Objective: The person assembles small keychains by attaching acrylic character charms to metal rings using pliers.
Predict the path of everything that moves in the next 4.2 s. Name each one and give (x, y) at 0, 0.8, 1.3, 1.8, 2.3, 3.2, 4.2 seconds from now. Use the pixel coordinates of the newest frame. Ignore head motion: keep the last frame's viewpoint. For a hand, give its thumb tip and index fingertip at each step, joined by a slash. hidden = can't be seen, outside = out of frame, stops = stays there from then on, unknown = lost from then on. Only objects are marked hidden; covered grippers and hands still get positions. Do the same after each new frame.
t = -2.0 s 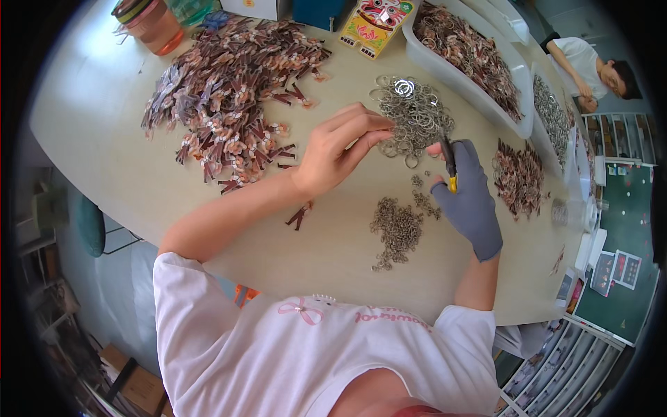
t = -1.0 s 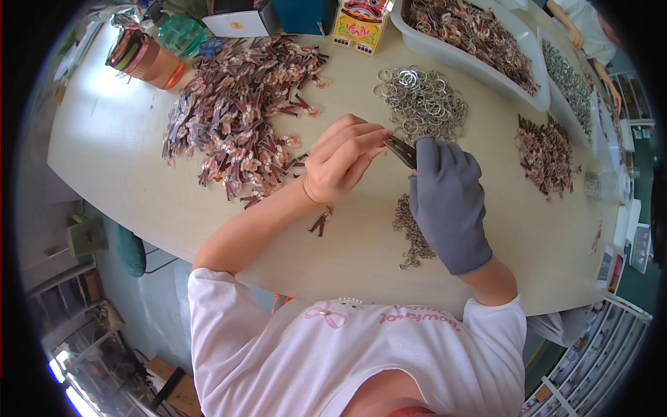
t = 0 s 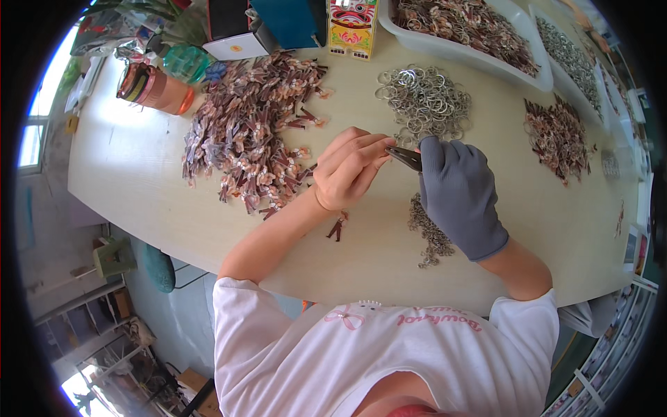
yellow-handled pliers: (411, 160) (412, 163) (415, 166) (417, 165) (418, 164) (507, 166) (467, 168)
acrylic character charm: (310, 119) (310, 119) (310, 119) (310, 119) (310, 119) (309, 115) (428, 175)
left hand: (382, 149)/(384, 142) (381, 151)/(388, 142) (385, 154)/(388, 144) (381, 152)/(387, 142) (393, 159)/(389, 146) (309, 123)/(307, 117) (432, 184)/(434, 177)
right hand: (426, 163)/(428, 156) (428, 176)/(425, 153) (424, 171)/(428, 157) (424, 180)/(433, 159) (431, 171)/(435, 163) (497, 172)/(501, 166) (448, 184)/(453, 180)

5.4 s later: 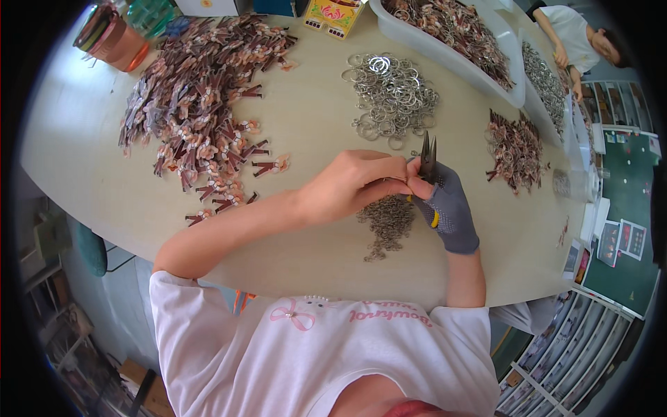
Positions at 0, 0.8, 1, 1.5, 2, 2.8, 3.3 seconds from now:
yellow-handled pliers: (428, 167) (446, 106) (441, 111) (442, 114) (420, 146) (383, 149) (381, 155)
acrylic character charm: (394, 182) (369, 137) (371, 138) (368, 135) (357, 120) (358, 136) (355, 141)
metal key ring with chain: hidden (420, 107) (408, 119) (405, 124) (379, 128) hidden hidden
left hand: (404, 194)/(406, 184) (376, 146)/(378, 136) (378, 147)/(380, 136) (379, 144)/(379, 133) (365, 125)/(364, 116) (363, 140)/(359, 130) (356, 140)/(359, 131)
right hand: (409, 181)/(405, 178) (422, 110)/(428, 110) (420, 115)/(418, 118) (420, 122)/(416, 121) (413, 170)/(419, 134) (392, 176)/(398, 145) (384, 174)/(397, 159)

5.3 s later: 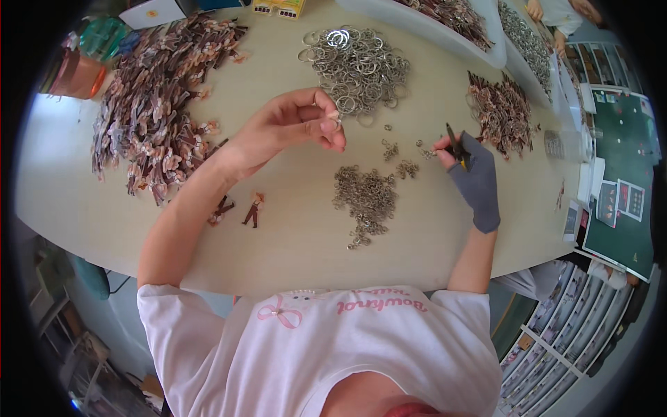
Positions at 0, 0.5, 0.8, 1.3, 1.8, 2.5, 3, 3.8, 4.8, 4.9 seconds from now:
yellow-handled pliers: (456, 147) (454, 119) (440, 101) (391, 120) (395, 117) (390, 61) (396, 83) (411, 98) (420, 96) (420, 98)
acrylic character charm: (330, 119) (330, 117) (332, 115) (337, 132) (340, 137) (325, 114) (327, 114) (321, 111) stops
metal key ring with chain: hidden hidden hidden hidden hidden (365, 80) (364, 103) (379, 115) (384, 110) (384, 112)
left hand: (334, 124)/(334, 125) (334, 120)/(341, 126) (335, 121)/(342, 123) (350, 136)/(353, 130) (356, 152)/(348, 140) (337, 125)/(336, 115) (337, 122)/(338, 115) (337, 120)/(337, 111) stops
right hand: (439, 155)/(439, 147) (434, 126)/(439, 122) (431, 106)/(437, 99) (368, 137)/(373, 119) (368, 136)/(376, 121) (372, 80)/(377, 77) (375, 101)/(377, 98) (391, 115)/(392, 112) (393, 114)/(393, 103) (393, 117)/(395, 105)

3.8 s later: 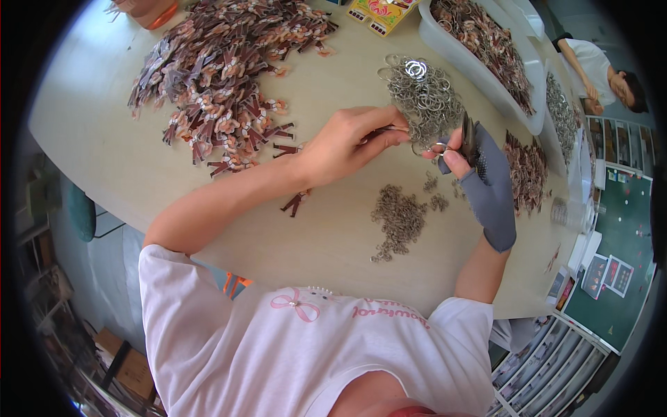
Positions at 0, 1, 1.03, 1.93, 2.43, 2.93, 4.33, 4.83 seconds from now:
yellow-handled pliers: (469, 143) (480, 144) (480, 146) (405, 156) (420, 164) (507, 179) (460, 181) (462, 181)
acrylic character charm: (388, 128) (394, 130) (393, 129) (383, 140) (402, 150) hidden hidden hidden
acrylic character charm: hidden hidden hidden hidden hidden (266, 64) (414, 170) (414, 175)
left hand: (399, 140)/(401, 133) (403, 143)/(405, 134) (402, 142)/(405, 132) (383, 140)/(389, 136) (396, 156)/(405, 139) (269, 72)/(269, 55) (425, 182)/(427, 171) (425, 194)/(424, 181)
right hand: (449, 152)/(450, 149) (454, 152)/(456, 143) (454, 154)/(458, 145) (412, 175)/(420, 154) (428, 177)/(433, 168) (501, 182)/(506, 179) (440, 181)/(450, 165) (436, 185)/(448, 172)

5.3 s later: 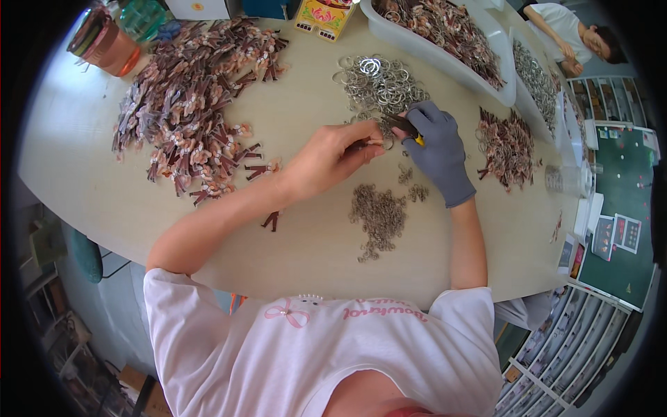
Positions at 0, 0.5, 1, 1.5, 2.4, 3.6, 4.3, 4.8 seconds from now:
yellow-handled pliers: (404, 126) (436, 124) (439, 129) (447, 129) (382, 152) (388, 156) (486, 175) (465, 180)
acrylic character charm: (365, 142) (366, 140) (368, 137) (368, 129) (356, 142) (363, 144) hidden hidden
acrylic character charm: (262, 170) (262, 170) (262, 170) (262, 170) (262, 170) (262, 170) (264, 171) (341, 163)
left hand: (375, 151)/(374, 146) (377, 149)/(375, 142) (378, 147)/(378, 139) (375, 140)/(375, 133) (361, 148)/(362, 141) (368, 159)/(374, 135) (256, 178)/(266, 163) (344, 169)/(344, 162)
right hand: (400, 132)/(409, 118) (416, 129)/(415, 126) (417, 134)/(417, 132) (422, 140)/(423, 132) (390, 165)/(398, 149) (391, 157)/(401, 158) (478, 180)/(484, 173) (459, 182)/(469, 176)

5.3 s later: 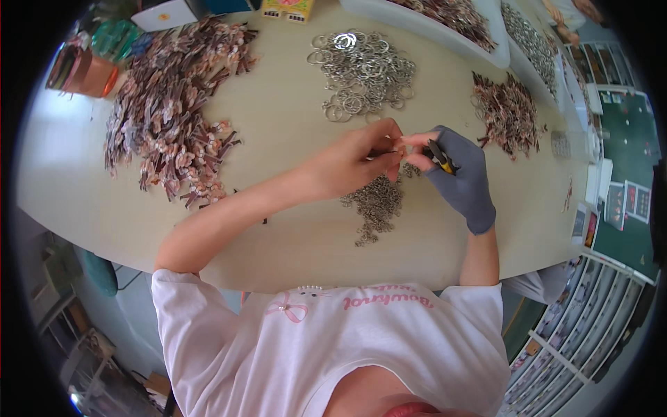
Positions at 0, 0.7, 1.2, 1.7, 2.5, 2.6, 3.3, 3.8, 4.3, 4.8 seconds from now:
yellow-handled pliers: (439, 155) (446, 157) (446, 156) (424, 89) (432, 106) (436, 105) (442, 107) (427, 122) (376, 133) (374, 139)
acrylic character charm: (386, 151) (396, 164) (396, 161) (359, 118) (352, 117) (353, 115) (355, 116) (345, 114) (342, 120) (348, 128)
metal key ring with chain: hidden hidden hidden hidden (402, 111) (406, 110) (409, 112) (366, 118) hidden hidden
left hand: (399, 157)/(398, 154) (410, 180)/(409, 164) (410, 174)/(409, 165) (372, 128)/(372, 122) (367, 124)/(369, 119) (369, 122)/(369, 118) (368, 125)/(368, 119) (359, 119)/(359, 112) (354, 133)/(355, 120) (354, 136)/(353, 123)
right hand: (409, 163)/(417, 150) (415, 172)/(429, 141) (420, 161)/(427, 147) (411, 93)/(419, 82) (415, 114)/(408, 112) (417, 113)/(411, 111) (422, 116)/(413, 112) (414, 138)/(415, 116) (390, 145)/(391, 128) (385, 144)/(390, 139)

